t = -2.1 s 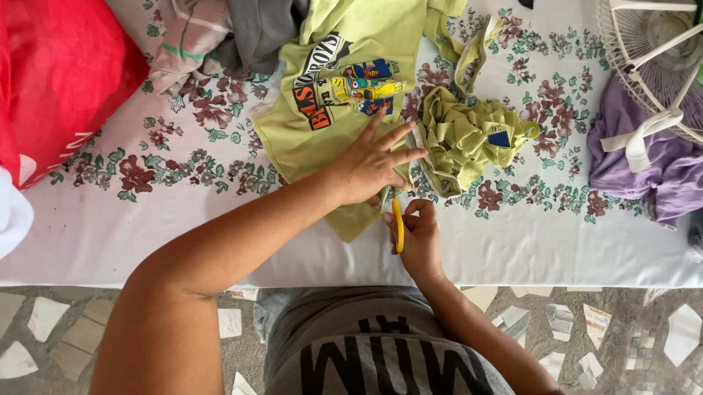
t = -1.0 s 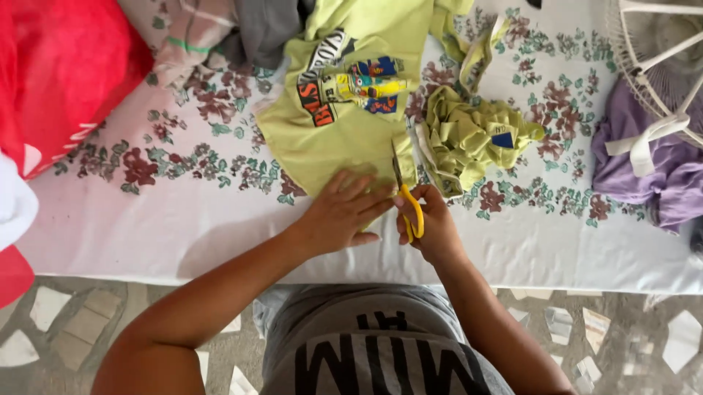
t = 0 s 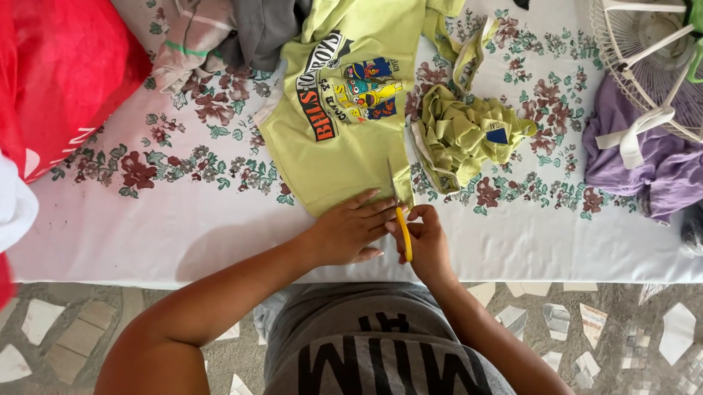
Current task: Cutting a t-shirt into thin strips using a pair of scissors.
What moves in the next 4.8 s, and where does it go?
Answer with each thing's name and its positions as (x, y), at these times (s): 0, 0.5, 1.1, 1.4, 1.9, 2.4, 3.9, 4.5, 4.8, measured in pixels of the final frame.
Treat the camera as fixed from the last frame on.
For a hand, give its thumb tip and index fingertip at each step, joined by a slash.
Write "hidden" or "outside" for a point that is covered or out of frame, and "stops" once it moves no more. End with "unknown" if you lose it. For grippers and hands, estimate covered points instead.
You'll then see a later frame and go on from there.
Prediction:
lime green printed t-shirt: (347, 103) (345, 103) (345, 106) (346, 106) (349, 129) (363, 120) (354, 95) stops
yellow-handled scissors: (400, 213) (401, 207) (405, 212) (402, 214) (392, 228) (397, 227) (409, 213) (408, 206) (408, 204)
left hand: (379, 253)/(392, 222) (378, 253)/(393, 221) (382, 248)/(397, 227) (381, 262)/(396, 240) (395, 91)/(413, 90) (414, 69)/(408, 76) (382, 244)/(401, 219) (383, 251)/(401, 221) (382, 254)/(402, 226)
right hand: (391, 226)/(411, 220) (393, 218)/(412, 215) (401, 220)/(416, 214) (393, 221)/(408, 212) (381, 242)/(399, 199) (386, 245)/(403, 200) (402, 224)/(415, 217) (400, 214)/(412, 212) (401, 211)/(415, 210)

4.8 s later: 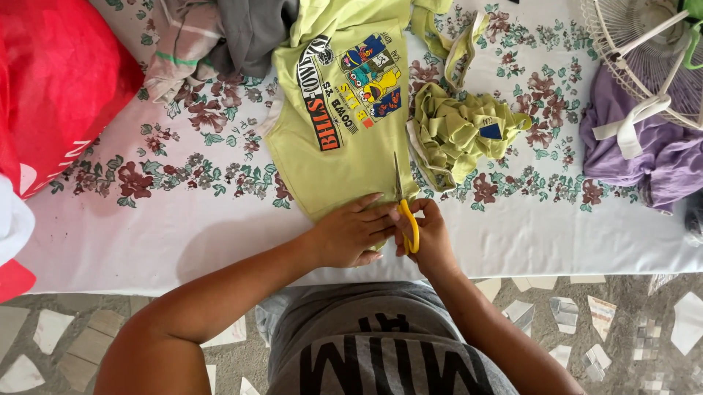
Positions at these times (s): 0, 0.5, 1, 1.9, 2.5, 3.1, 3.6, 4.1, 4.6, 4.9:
lime green printed t-shirt: (346, 101) (345, 102) (347, 105) (346, 117) (338, 134) (328, 155) (331, 155) (330, 153) (321, 130) (321, 128)
left hand: (379, 256)/(398, 227) (381, 256)/(397, 232) (382, 262)/(402, 237) (335, 178)/(340, 137) (347, 104)/(342, 60) (375, 111)/(377, 114) (369, 127)/(370, 128) (377, 121)/(373, 124) (387, 175)/(384, 152) (379, 199)/(386, 146)
right hand: (397, 211)/(411, 210) (397, 201)/(411, 201) (396, 199)/(413, 198) (385, 214)/(400, 192) (392, 233)/(399, 207) (388, 234)/(400, 208) (389, 232)/(400, 208) (390, 232)/(401, 208) (393, 231)/(402, 210) (398, 227)/(404, 209)

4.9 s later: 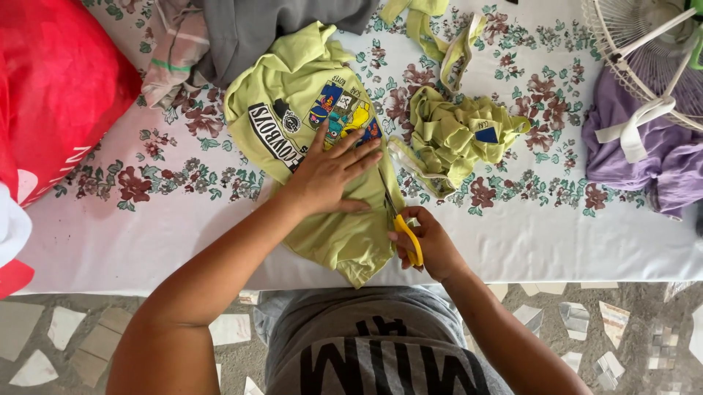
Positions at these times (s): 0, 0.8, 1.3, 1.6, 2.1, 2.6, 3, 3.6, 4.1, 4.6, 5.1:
lime green printed t-shirt: (313, 137) (309, 146) (312, 147) (311, 148) (310, 150) (311, 149) (309, 152) (313, 163) (323, 172) stops
yellow-handled scissors: (399, 221) (396, 222) (396, 222) (395, 221) (392, 214) (390, 205) (390, 200) (390, 226) stops
left hand: (372, 207)/(378, 153) (381, 274)/(389, 233) (380, 270)/(388, 234) (382, 274)/(392, 238) (381, 278)/(392, 242) (382, 278)/(395, 244) (371, 239)/(383, 217) (370, 222)/(366, 220) (367, 131)/(371, 129) (367, 131)/(366, 133) (359, 126)/(360, 126)
right hand: (392, 234)/(399, 216) (388, 239)/(401, 226) (387, 237)/(401, 226) (386, 238)/(403, 224) (385, 228)/(399, 215) (380, 218)/(397, 205) (380, 213)/(388, 188) (380, 243)/(392, 213) stops

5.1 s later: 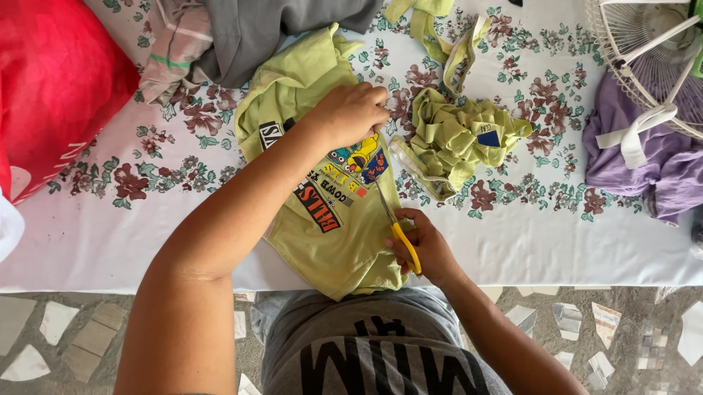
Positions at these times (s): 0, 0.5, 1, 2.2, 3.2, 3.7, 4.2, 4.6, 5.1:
yellow-handled scissors: (397, 228) (397, 228) (397, 226) (395, 217) (392, 204) stops
left hand: (365, 128)/(367, 128) (371, 116)/(367, 122) (379, 112)/(378, 113) (381, 273)/(394, 244) (383, 272)/(396, 245) (382, 274)/(398, 237) (378, 249)/(387, 210) (382, 257)/(390, 221) (383, 258)/(391, 224)
right hand: (385, 244)/(397, 216) (386, 244)/(397, 216) (388, 243)/(398, 215) (387, 225)/(403, 220) (380, 212)/(398, 210) (386, 207)/(403, 204) (380, 208)/(397, 204) (381, 215)/(400, 212) (377, 208)/(397, 203)

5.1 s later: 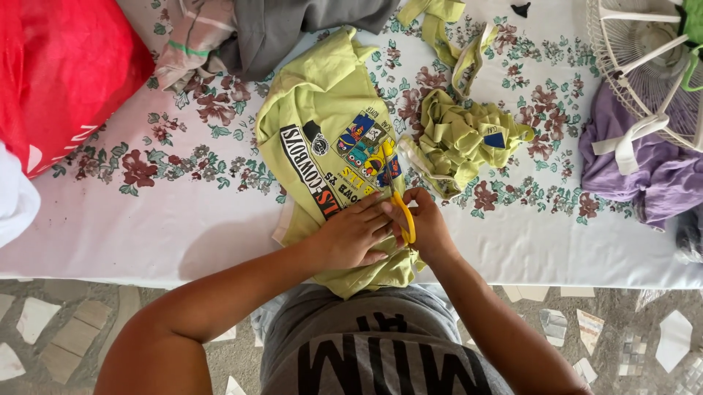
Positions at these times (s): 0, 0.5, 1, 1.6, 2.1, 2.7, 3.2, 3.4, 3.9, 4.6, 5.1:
lime green printed t-shirt: (333, 165) (334, 164) (335, 164) (335, 165) (337, 178) (342, 180) (342, 177) (343, 173) (337, 167) stops
yellow-handled scissors: (398, 199) (397, 192) (396, 185) (395, 184) (397, 201) (396, 209) (396, 209) (396, 208) (398, 203) (397, 194) (394, 196)
left hand: (389, 255)/(398, 222) (387, 258)/(399, 221) (389, 260)/(397, 225) (380, 240)/(391, 201) (386, 261)/(396, 228) (370, 109)/(378, 98) (369, 77)/(365, 77) (371, 68)/(363, 64) (329, 59)/(332, 35) (382, 254)/(395, 213) (395, 262)/(399, 222)
right hand: (385, 205)/(403, 202) (385, 202)/(403, 198) (384, 191)/(403, 188) (387, 191)/(402, 188) (385, 211)/(403, 207) (384, 220)/(396, 205) (386, 220)/(394, 202) (386, 219)/(393, 202) (387, 216)/(395, 193) (391, 207)/(402, 195) (384, 207)/(399, 199)

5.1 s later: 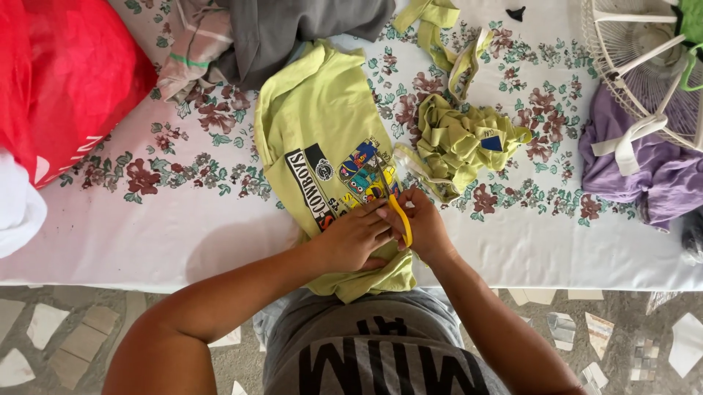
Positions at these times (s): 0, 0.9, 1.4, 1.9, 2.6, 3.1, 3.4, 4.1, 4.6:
left hand: (395, 267)/(399, 226) (391, 261)/(402, 228) (385, 230)/(398, 212) (378, 211)/(396, 197) (380, 230)/(393, 208) (381, 243)/(389, 221) (383, 180)/(395, 140) (384, 238)/(391, 202) (387, 240)/(392, 211)
right hand: (384, 212)/(398, 203) (385, 199)/(401, 193) (391, 200)/(404, 195) (392, 199)/(404, 190) (388, 204)/(400, 195) (385, 211)/(401, 205) (387, 212)/(400, 202) (394, 208)/(404, 200) (385, 206)/(401, 200)

